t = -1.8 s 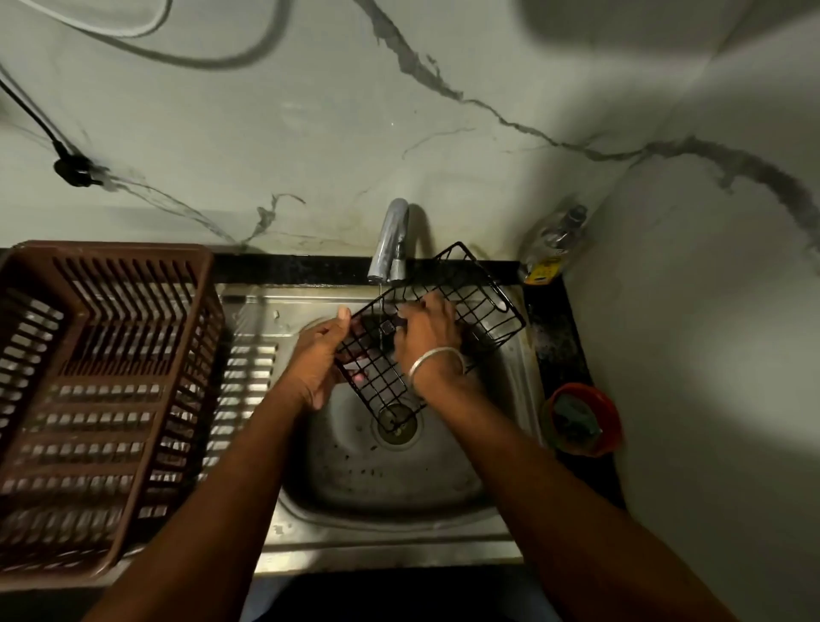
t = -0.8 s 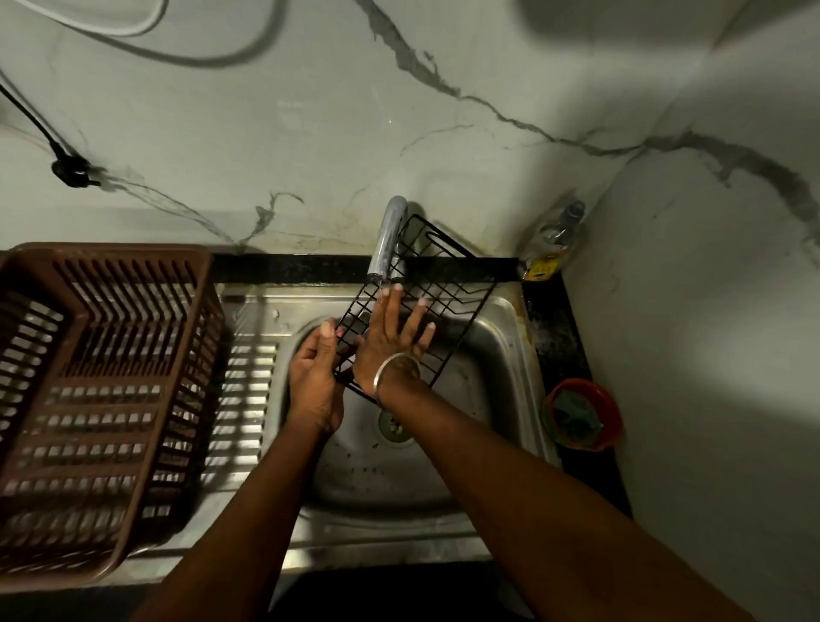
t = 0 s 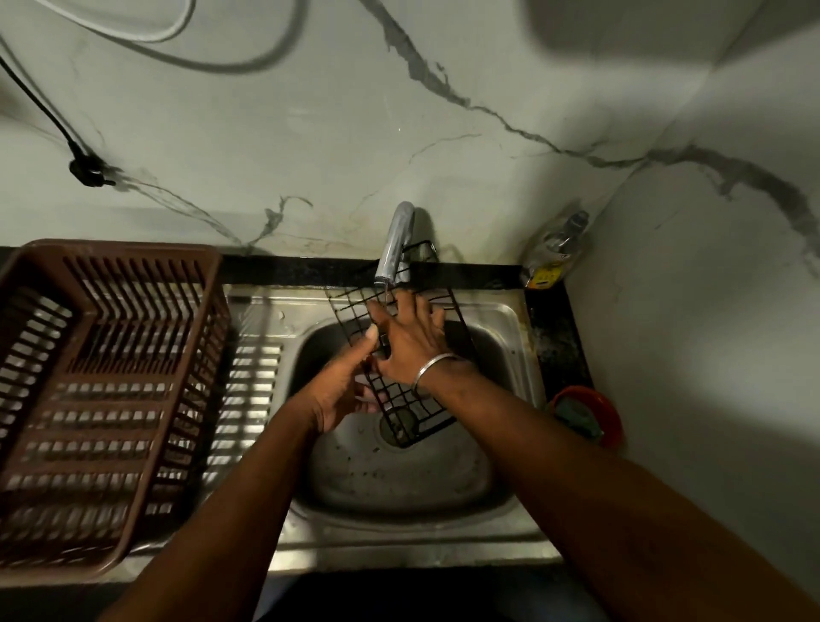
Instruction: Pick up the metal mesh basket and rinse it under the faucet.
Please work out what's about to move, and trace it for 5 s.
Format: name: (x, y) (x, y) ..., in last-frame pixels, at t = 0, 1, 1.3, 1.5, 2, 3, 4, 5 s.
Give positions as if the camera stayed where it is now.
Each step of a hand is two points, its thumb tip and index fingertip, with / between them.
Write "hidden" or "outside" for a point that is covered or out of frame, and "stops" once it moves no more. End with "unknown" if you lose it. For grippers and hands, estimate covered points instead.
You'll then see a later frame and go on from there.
black wire mesh basket: (402, 344) (402, 321) (401, 324) (401, 331) (425, 346) (398, 328) (417, 347) (452, 350)
left hand: (375, 327)/(389, 341) (355, 304)/(391, 323) (353, 303)/(388, 325) (355, 313)/(393, 329) (373, 321)/(400, 333) (365, 320)/(384, 328) (363, 327)/(403, 344) (380, 324)/(401, 319)
right hand: (376, 362)/(375, 302) (384, 356)/(378, 334) (392, 351)/(385, 335) (400, 339)/(394, 302) (377, 348)/(361, 306) (396, 374)/(374, 318) (374, 407)/(370, 368) (386, 395)/(376, 319)

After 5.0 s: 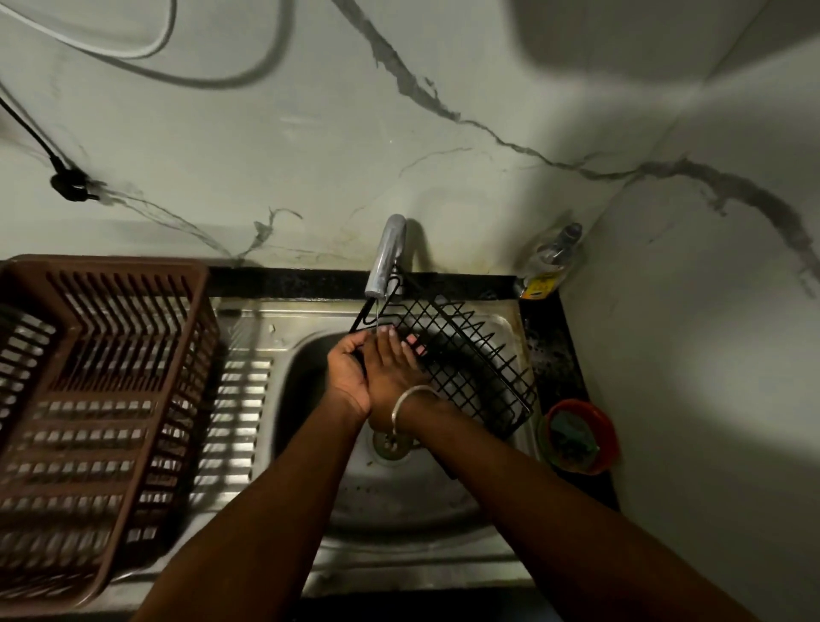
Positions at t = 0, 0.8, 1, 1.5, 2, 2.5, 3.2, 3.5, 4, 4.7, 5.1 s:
black wire mesh basket: (445, 365) (449, 355) (440, 363) (427, 347) (427, 339) (423, 342) (409, 344) (401, 342) (379, 324) (358, 302) (356, 300)
left hand: (371, 339)/(392, 334) (380, 317)/(398, 313) (385, 307)/(398, 307) (365, 304)/(374, 299) (378, 298)/(384, 276) (384, 329)/(381, 301) (352, 328)/(364, 316) (350, 319)/(363, 310) (318, 323)/(329, 313) (301, 311)/(324, 308) (295, 312)/(318, 307)
right hand: (378, 411)/(367, 334) (376, 408)/(386, 332) (369, 398)/(389, 325) (360, 398)/(373, 321) (369, 363)/(379, 315) (386, 384)/(383, 333) (383, 422)/(393, 358) (373, 413)/(384, 350) (366, 409)/(361, 344) (353, 390)/(358, 329) (356, 387)/(364, 332)

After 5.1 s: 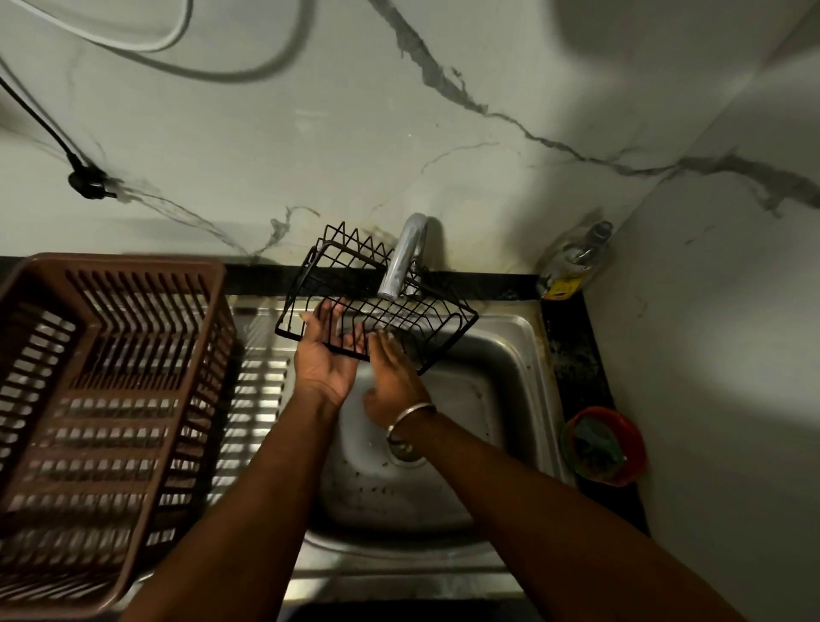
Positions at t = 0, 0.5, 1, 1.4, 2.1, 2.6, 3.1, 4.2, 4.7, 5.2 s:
black wire mesh basket: (374, 300) (365, 284) (347, 282) (334, 268) (349, 297) (347, 270) (342, 278) (356, 313) (345, 314) (337, 320)
left hand: (312, 312)/(335, 308) (349, 315)/(327, 298) (377, 347)/(354, 326) (370, 341)/(344, 320) (357, 323)/(325, 327) (365, 354)/(302, 326) (345, 345)/(304, 336) (349, 350)/(302, 331) (340, 352)/(288, 337) (327, 364)/(287, 341)
right hand: (374, 389)/(381, 333) (381, 369)/(370, 338) (395, 384)/(369, 342) (387, 359)/(365, 334) (391, 374)/(364, 349) (380, 374)/(353, 347) (409, 368)/(372, 352) (420, 359)/(382, 347) (386, 375)/(354, 362) (415, 356)/(377, 326)

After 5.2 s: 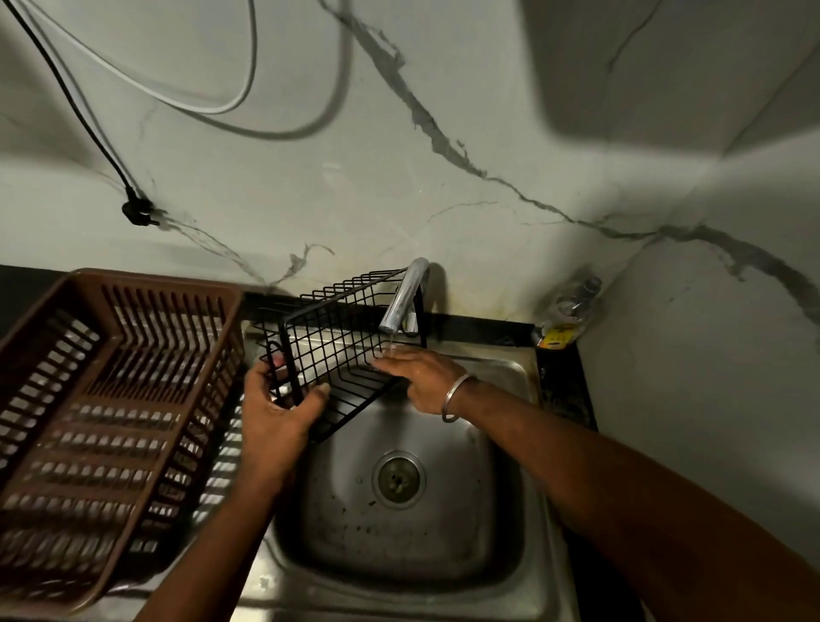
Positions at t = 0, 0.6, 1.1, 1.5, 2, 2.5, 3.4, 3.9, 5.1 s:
black wire mesh basket: (340, 346) (350, 305) (334, 301) (341, 309) (346, 314) (332, 317) (355, 344) (355, 339) (348, 365)
left hand: (325, 387)/(291, 362) (338, 368)/(273, 336) (348, 346)/(311, 339) (349, 353)/(313, 341) (352, 342)/(314, 331) (350, 353)/(288, 323) (344, 354)/(305, 312) (343, 348)/(304, 307) (346, 371)/(307, 325)
right hand: (410, 390)/(376, 357) (370, 383)/(351, 363) (396, 402)/(366, 365) (409, 411)/(373, 378) (414, 403)/(383, 368) (381, 400)/(367, 391) (415, 415)/(367, 403) (416, 380)/(373, 352) (412, 385)/(369, 352)

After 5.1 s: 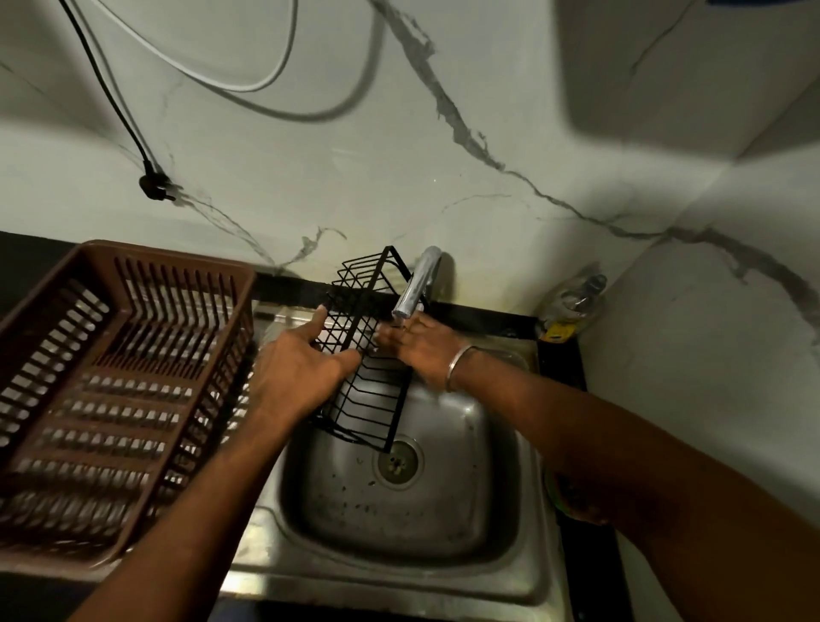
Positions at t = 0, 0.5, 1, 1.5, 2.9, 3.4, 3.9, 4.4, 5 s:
black wire mesh basket: (363, 346) (362, 329) (331, 324) (349, 319) (342, 294) (345, 279) (344, 286) (353, 309) (340, 307)
left hand: (362, 351)/(323, 306) (327, 289)/(303, 279) (309, 310)/(247, 275) (331, 287)/(277, 253) (335, 305)/(253, 299) (358, 319)/(313, 309) (363, 318)/(306, 302) (356, 293)/(312, 299) (336, 292)/(294, 303)
right hand: (418, 370)/(377, 336) (410, 354)/(393, 349) (395, 367)/(372, 343) (410, 392)/(382, 360) (395, 391)/(377, 359) (411, 376)/(388, 343) (417, 367)/(382, 340) (422, 387)/(389, 371) (417, 385)/(372, 368)

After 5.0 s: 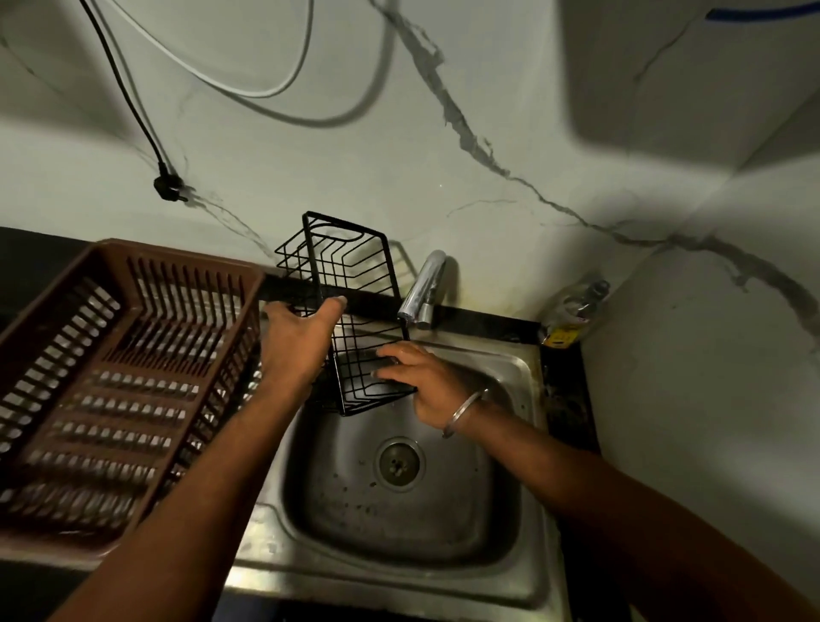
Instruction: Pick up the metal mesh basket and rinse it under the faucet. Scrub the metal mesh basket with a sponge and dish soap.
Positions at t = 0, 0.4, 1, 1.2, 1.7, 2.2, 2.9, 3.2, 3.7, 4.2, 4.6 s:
black wire mesh basket: (346, 308) (354, 325) (358, 336) (369, 350) (381, 421) (426, 429) (439, 438) (439, 441) (471, 449) (460, 452) (457, 457)
green sponge: (581, 489) (581, 489) (581, 489) (581, 489) (581, 489) (581, 489) (581, 489) (581, 489) (571, 476) stops
left hand: (342, 293)/(302, 303) (350, 309)/(303, 310) (359, 318)/(301, 318) (373, 327)/(315, 322) (353, 443)/(362, 419) (391, 418)/(396, 394) (405, 412)/(368, 357) (500, 447)/(507, 453) (467, 410)/(482, 413) (450, 419)/(466, 422) (446, 422)/(459, 426)
right hand: (419, 387)/(376, 369) (423, 317)/(424, 305) (434, 331)/(418, 316) (432, 352)/(428, 338) (437, 431)/(427, 413) (480, 462)/(476, 461) (491, 500)/(486, 496) (484, 501)/(487, 479) (571, 484)/(585, 469) (581, 470)/(581, 479) (565, 482)/(575, 478)

